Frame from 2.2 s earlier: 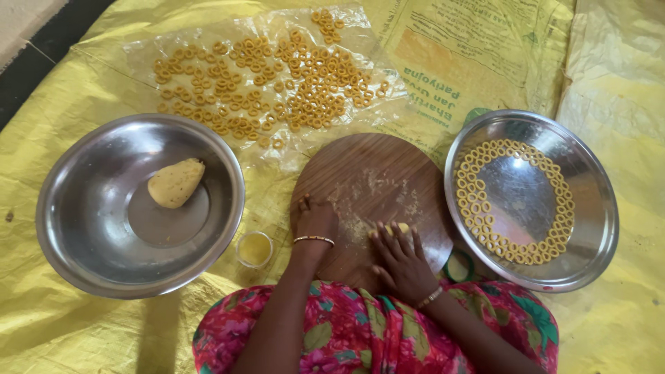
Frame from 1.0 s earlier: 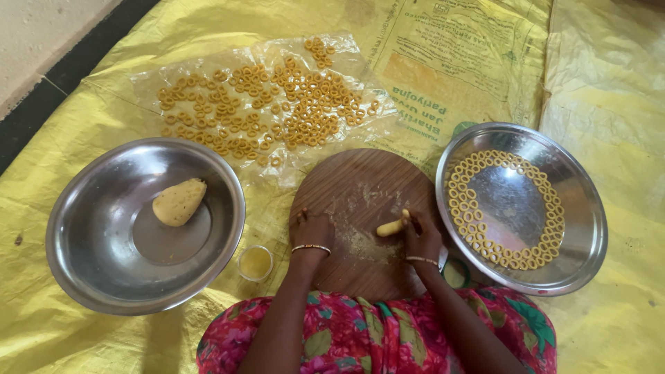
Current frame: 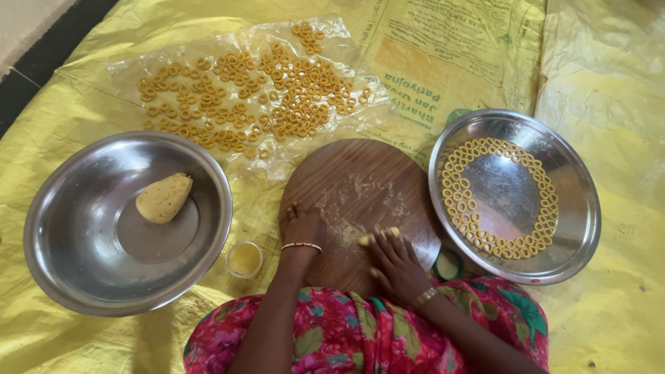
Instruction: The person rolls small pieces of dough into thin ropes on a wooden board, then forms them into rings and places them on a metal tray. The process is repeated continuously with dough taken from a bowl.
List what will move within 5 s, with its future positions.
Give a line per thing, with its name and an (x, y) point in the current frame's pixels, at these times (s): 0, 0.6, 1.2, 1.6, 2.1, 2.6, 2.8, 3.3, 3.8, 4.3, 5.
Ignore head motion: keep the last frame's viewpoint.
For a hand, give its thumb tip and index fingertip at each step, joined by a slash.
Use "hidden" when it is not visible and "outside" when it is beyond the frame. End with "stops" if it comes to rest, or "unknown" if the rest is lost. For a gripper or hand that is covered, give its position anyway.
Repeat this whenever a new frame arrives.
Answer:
small roll of yellow dough: (379, 236) (372, 186) (370, 218) (365, 232) (366, 229) (367, 226) (374, 187) (366, 231) (374, 217) (369, 217) (362, 217)
right hand: (373, 270)/(374, 236) (328, 172)/(331, 147) (378, 216)/(378, 204) (366, 245)/(369, 218) (331, 200)/(344, 164) (355, 251)/(354, 218) (326, 182)/(323, 156) (348, 256)/(340, 236) (389, 224)/(389, 207) (336, 179)/(341, 148) (347, 239)/(352, 207)

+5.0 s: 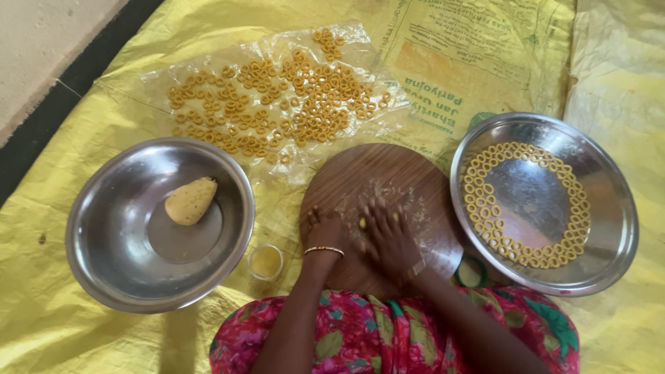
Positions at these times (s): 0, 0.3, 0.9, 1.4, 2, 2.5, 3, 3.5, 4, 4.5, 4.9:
small roll of yellow dough: (378, 220) (393, 189) (400, 209) (389, 219) (391, 234) (389, 233) (388, 232) (394, 220) (392, 226) (389, 232) (384, 234)
right hand: (364, 242)/(368, 210) (348, 169)/(356, 144) (405, 211)/(406, 200) (385, 221)/(394, 193) (372, 259)/(383, 224) (350, 168)/(357, 142) (372, 257)/(368, 234) (409, 222)/(412, 207) (341, 180)/(344, 150) (386, 270)/(387, 234) (350, 210)/(348, 181)

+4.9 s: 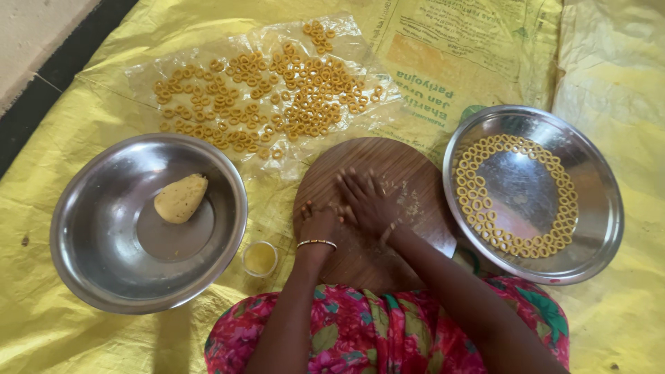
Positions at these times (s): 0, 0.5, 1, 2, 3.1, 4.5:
small roll of yellow dough: (376, 229) (370, 232) (351, 188) (369, 182) (378, 210) (353, 188)
left hand: (342, 219)/(332, 210) (330, 226)/(326, 212) (324, 228)/(326, 210) (327, 225)/(325, 210) (325, 219)/(315, 182) (327, 220)/(323, 190)
right hand: (342, 206)/(340, 176) (353, 274)/(353, 239) (349, 168)/(352, 143) (338, 159)/(342, 133) (383, 216)/(386, 204) (346, 164)/(347, 139)

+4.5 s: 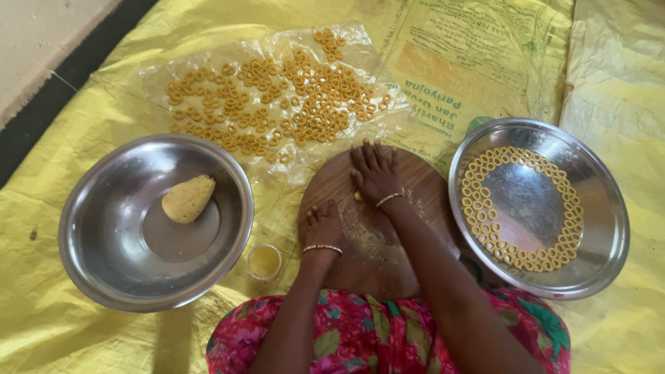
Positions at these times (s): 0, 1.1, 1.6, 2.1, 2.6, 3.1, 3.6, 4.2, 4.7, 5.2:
small roll of yellow dough: (359, 195) (392, 225) (391, 230) (391, 236) (398, 238) (338, 193) (325, 201) (324, 202) (331, 202) (334, 200)
green plastic lid: (473, 271) (473, 271) (473, 271) (469, 269) (466, 268) (427, 232) (429, 227) (423, 211) (413, 203) (404, 205)
left hand: (333, 227)/(329, 197) (328, 226)/(328, 213) (331, 227)/(329, 210) (336, 221)/(334, 206) (393, 244)/(394, 232) (338, 195)/(338, 185) (328, 192)/(328, 186) (326, 192)/(330, 187) (333, 192)/(336, 188) (336, 190)/(340, 186)
right hand: (353, 171)/(355, 146) (391, 226)/(393, 199) (364, 217)/(379, 185) (455, 263)/(462, 262) (462, 270)/(468, 270) (447, 226)/(441, 216) (418, 232)/(429, 213) (422, 211)/(432, 206) (413, 210)/(418, 205) (417, 223)/(413, 203)

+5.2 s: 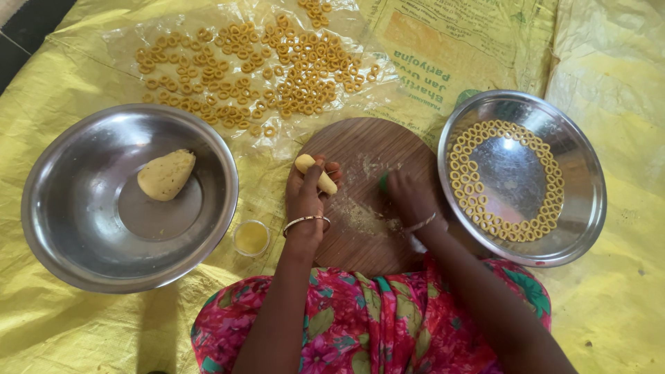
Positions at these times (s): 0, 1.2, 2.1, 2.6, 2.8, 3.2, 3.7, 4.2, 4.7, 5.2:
green plastic lid: (386, 182) hidden (379, 210) (350, 196) (363, 169) (370, 159) (355, 169) (353, 186) (351, 203) (357, 178)
right hand: (398, 200)/(394, 180) (378, 220)/(376, 205) (386, 217)/(385, 195) (356, 199)/(361, 183) (367, 175)/(373, 159) (372, 171)/(376, 157) (357, 178)/(361, 162) (349, 190)/(350, 177) (355, 203)/(359, 190) (355, 186)/(362, 170)

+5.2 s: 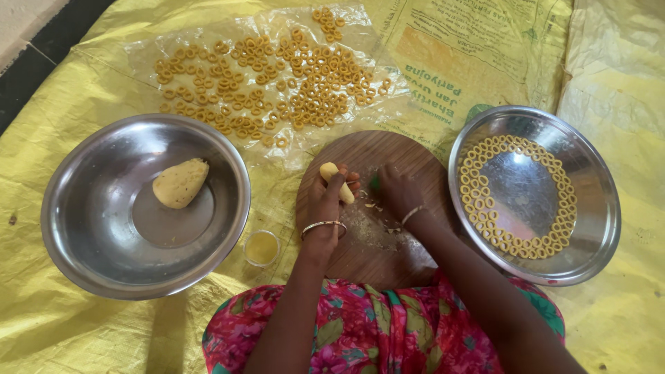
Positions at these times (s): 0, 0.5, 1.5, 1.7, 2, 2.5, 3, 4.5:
small roll of yellow dough: (337, 183) (338, 183) (337, 187) (335, 186) (337, 183) (333, 185) (345, 204) (346, 206)
green plastic lid: (375, 184) (378, 217) (384, 226) (377, 228) (396, 201) (379, 209) (383, 213) (390, 212)
left hand: (342, 173)/(345, 169) (342, 174)/(345, 170) (342, 176)/(343, 173) (341, 177)/(341, 172) (342, 176)/(344, 172) (339, 176)/(340, 172) (354, 213)/(342, 204) (354, 227)/(336, 202)
right hand: (372, 191)/(380, 176) (376, 225)/(372, 212) (381, 247)/(379, 230) (383, 234)/(379, 219) (396, 212)/(403, 192) (382, 218)/(383, 202) (391, 223)/(390, 208) (400, 221)/(396, 198)

